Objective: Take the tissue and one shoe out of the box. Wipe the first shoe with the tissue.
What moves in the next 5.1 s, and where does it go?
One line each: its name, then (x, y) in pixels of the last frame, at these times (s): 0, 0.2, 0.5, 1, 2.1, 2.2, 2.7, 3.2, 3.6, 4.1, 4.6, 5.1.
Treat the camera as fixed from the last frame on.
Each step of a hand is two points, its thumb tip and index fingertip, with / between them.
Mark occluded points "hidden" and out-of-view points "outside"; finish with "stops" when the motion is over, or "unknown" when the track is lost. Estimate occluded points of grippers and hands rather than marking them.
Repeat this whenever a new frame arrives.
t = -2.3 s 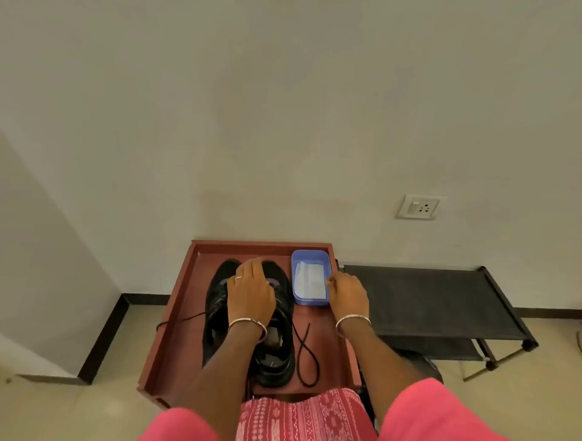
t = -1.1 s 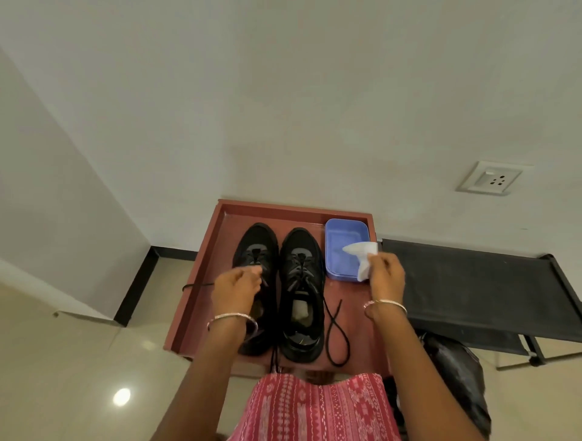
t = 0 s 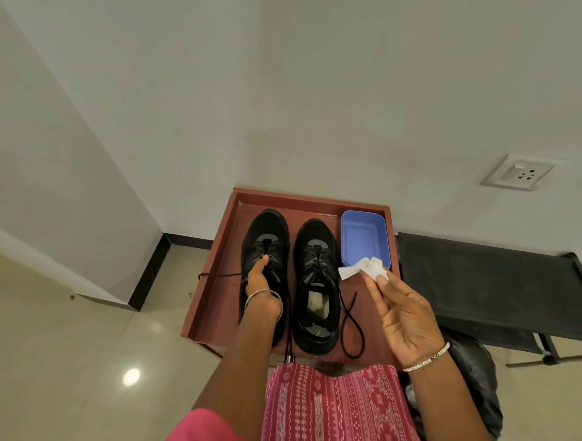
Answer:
white tissue: (367, 268) (378, 280) (406, 339) hidden hidden hidden hidden hidden hidden hidden hidden hidden
black lace-up shoe: (266, 271) (248, 282) (253, 318) hidden hidden hidden hidden hidden hidden hidden hidden hidden
left hand: (274, 256)/(277, 262) (262, 271)/(265, 270) (253, 281)/(267, 270) outside unknown
right hand: (378, 284)/(372, 268) (392, 291)/(388, 277) (427, 317)/(413, 300) unknown

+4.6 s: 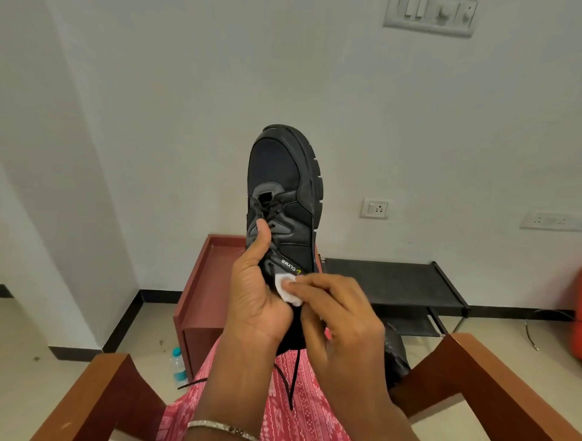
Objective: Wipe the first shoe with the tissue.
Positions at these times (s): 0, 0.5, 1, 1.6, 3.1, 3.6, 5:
white tissue: (286, 288) (271, 298) (267, 296) (271, 281) (275, 293) (264, 296) (282, 294)
black lace-up shoe: (284, 229) (278, 238) (279, 242) (284, 246) (283, 248) (282, 247) (287, 249)
left hand: (268, 221)/(297, 218) (260, 227)/(288, 227) (260, 229)/(295, 230) (249, 223)/(297, 227) (256, 238)/(283, 232) (264, 234)/(292, 234) (274, 238)/(298, 236)
right hand: (307, 297)/(295, 278) (290, 305)/(278, 287) (287, 305)/(276, 289) (286, 303)/(279, 273) (291, 306)/(283, 290) (279, 307)/(271, 289) (305, 306)/(287, 288)

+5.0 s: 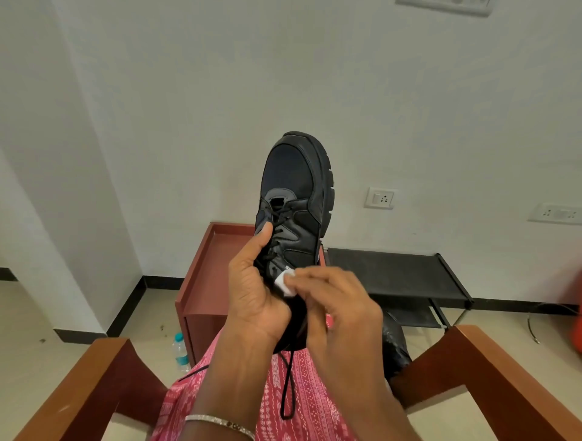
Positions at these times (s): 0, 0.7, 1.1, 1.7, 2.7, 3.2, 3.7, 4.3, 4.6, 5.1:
white tissue: (285, 282) (290, 266) (283, 289) (271, 274) (287, 262) (285, 267) (277, 274) (295, 228) (278, 263) (280, 259)
black lace-up shoe: (290, 235) (287, 235) (282, 234) (285, 235) (275, 234) (278, 235) (283, 231) (295, 236) (294, 234) (297, 241)
left hand: (277, 224)/(301, 222) (268, 224)/(296, 218) (277, 232)/(287, 227) (278, 229)/(299, 227) (260, 222)/(285, 217) (261, 221)/(292, 218) (266, 220)/(295, 221) (281, 224)/(310, 225) (270, 217)/(306, 219) (278, 224)/(309, 229)
right hand: (308, 295)/(289, 276) (313, 274)/(296, 259) (302, 300)/(287, 280) (291, 282)/(277, 267) (302, 272)/(292, 258) (302, 279)/(291, 263) (298, 283)/(288, 264) (314, 243)/(309, 225) (297, 276)/(287, 258) (293, 271)/(288, 255)

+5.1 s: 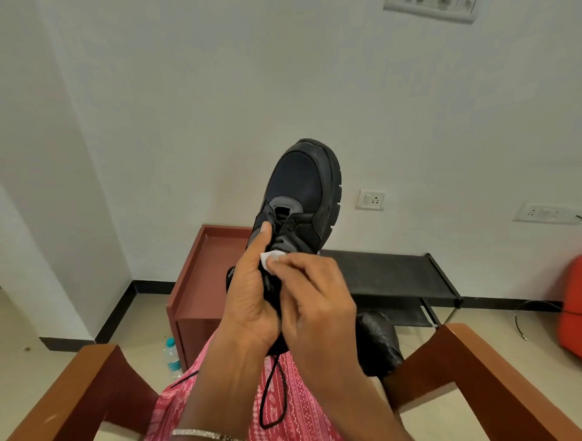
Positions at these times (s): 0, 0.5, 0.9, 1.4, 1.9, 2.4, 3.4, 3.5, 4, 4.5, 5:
white tissue: (271, 260) (279, 257) (278, 255) (275, 263) (278, 259) (282, 259) (294, 257) (287, 275) (288, 283) (293, 258) (300, 235)
black lace-up shoe: (288, 242) (290, 247) (290, 246) (290, 248) (290, 247) (291, 247) (294, 251) (290, 252) (275, 251) stops
left hand: (269, 225)/(300, 231) (278, 230)/(303, 237) (278, 230)/(302, 235) (278, 233)/(300, 238) (280, 232)/(301, 235) (281, 230)/(301, 233) (282, 229)/(310, 235) (276, 227)/(305, 232) (255, 227)/(288, 225) (256, 227)/(289, 229) (260, 225)/(294, 229)
right hand: (284, 272)/(279, 256) (294, 268)/(286, 255) (292, 271)/(282, 254) (292, 280)/(280, 262) (291, 279)/(281, 257) (301, 275)/(290, 260) (316, 272)/(304, 258) (305, 291)/(294, 276) (302, 292)/(292, 280) (301, 262)/(293, 251) (305, 235)/(300, 228)

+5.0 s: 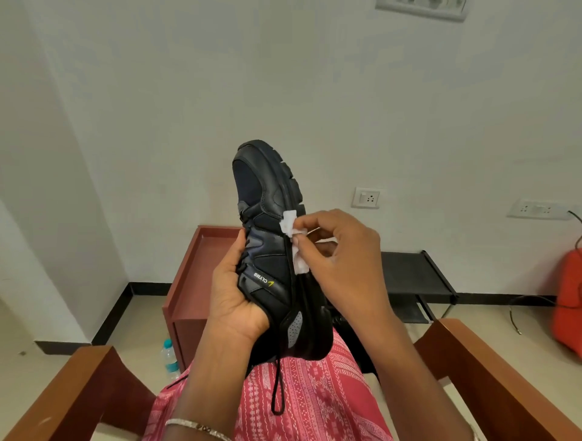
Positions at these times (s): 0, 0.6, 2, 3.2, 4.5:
white tissue: (294, 235) (301, 253) (307, 292) (260, 289) (299, 260)
right hand: (298, 235)/(293, 228) (304, 256)/(301, 254) (309, 290)/(303, 285) (271, 304)/(261, 296) (305, 260)/(300, 256)

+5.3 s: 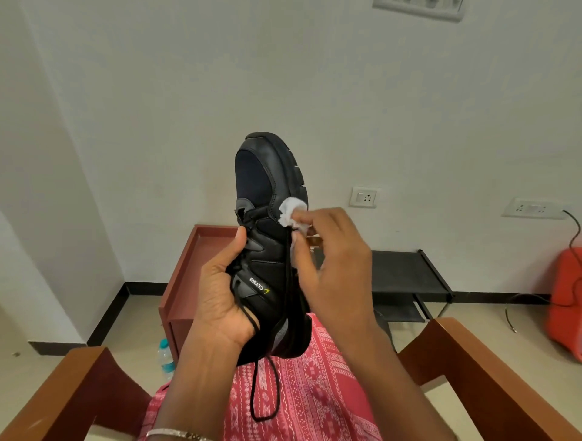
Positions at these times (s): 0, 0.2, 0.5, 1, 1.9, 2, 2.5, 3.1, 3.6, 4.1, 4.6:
white tissue: (292, 213) (293, 250) (313, 203) (313, 216) (286, 243) (307, 225) (299, 232) (294, 239) (307, 238) (321, 217) (318, 218)
black lace-up shoe: (269, 246) (266, 253) (283, 260) stops
left hand: (250, 226)/(275, 225) (248, 231)/(276, 237) (272, 237)/(290, 235) (274, 238)/(291, 236) (277, 237)/(302, 244) (279, 238)/(296, 240) (279, 238)/(298, 242) (272, 236)/(301, 241) (273, 240)/(299, 242) (275, 240)/(295, 244) (271, 241)/(289, 243)
right hand: (299, 235)/(297, 220) (294, 269)/(292, 257) (318, 213)/(312, 194) (318, 229)/(315, 213) (301, 260)/(298, 242) (322, 242)/(321, 223) (316, 249)/(315, 229) (302, 263)/(299, 235) (317, 249)/(313, 235) (329, 235)/(330, 216) (328, 237)/(329, 218)

